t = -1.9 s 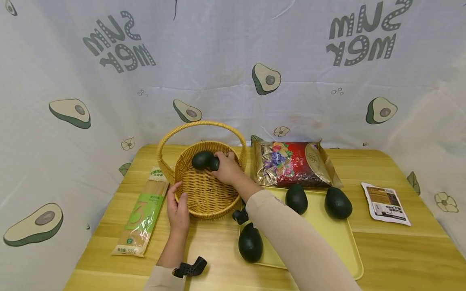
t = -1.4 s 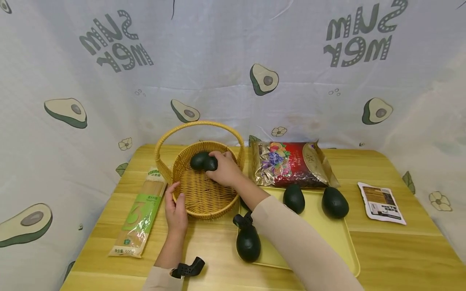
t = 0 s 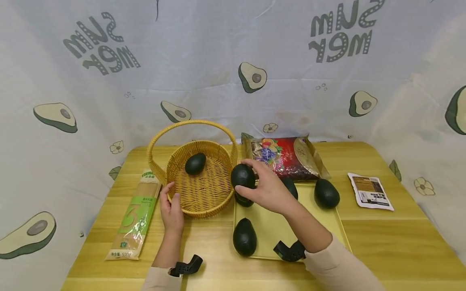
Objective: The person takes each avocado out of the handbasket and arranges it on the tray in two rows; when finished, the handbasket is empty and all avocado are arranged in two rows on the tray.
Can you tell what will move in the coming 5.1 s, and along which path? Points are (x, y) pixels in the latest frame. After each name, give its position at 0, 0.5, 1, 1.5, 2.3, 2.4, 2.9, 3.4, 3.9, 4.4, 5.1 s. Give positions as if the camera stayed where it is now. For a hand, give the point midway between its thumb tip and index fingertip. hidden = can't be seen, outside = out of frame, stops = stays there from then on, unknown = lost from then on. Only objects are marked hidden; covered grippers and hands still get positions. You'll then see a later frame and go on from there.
dark green avocado: (243, 179) (268, 194) (283, 216) (290, 233) (287, 235) (286, 236) (292, 238) stops
right hand: (247, 175) (273, 191) (287, 213) (293, 228) (294, 232) (293, 232) (298, 234) (296, 233) (292, 216) (242, 188) (199, 158)

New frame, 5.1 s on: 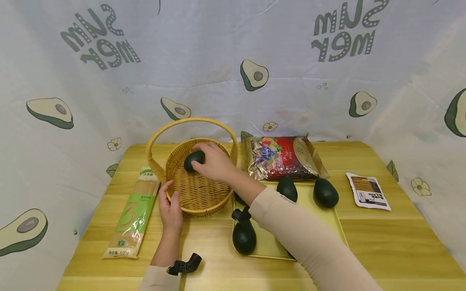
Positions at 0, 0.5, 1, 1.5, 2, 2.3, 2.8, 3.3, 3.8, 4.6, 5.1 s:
dark green avocado: (194, 161) (192, 162) (187, 170) (183, 177) (182, 170) (181, 166) (185, 163) (201, 169) (221, 177) (262, 194) (280, 197)
right hand: (200, 156) (197, 159) (190, 168) (185, 178) (182, 169) (181, 166) (185, 163) (199, 169) (219, 178) (260, 195) (279, 195)

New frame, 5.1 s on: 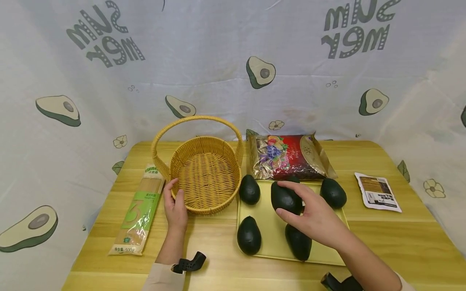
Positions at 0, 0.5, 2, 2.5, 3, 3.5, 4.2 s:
dark green avocado: (286, 199) (308, 210) (347, 242) stops
right hand: (286, 197) (307, 207) (348, 237) (347, 237) (346, 234) (349, 227) (353, 214)

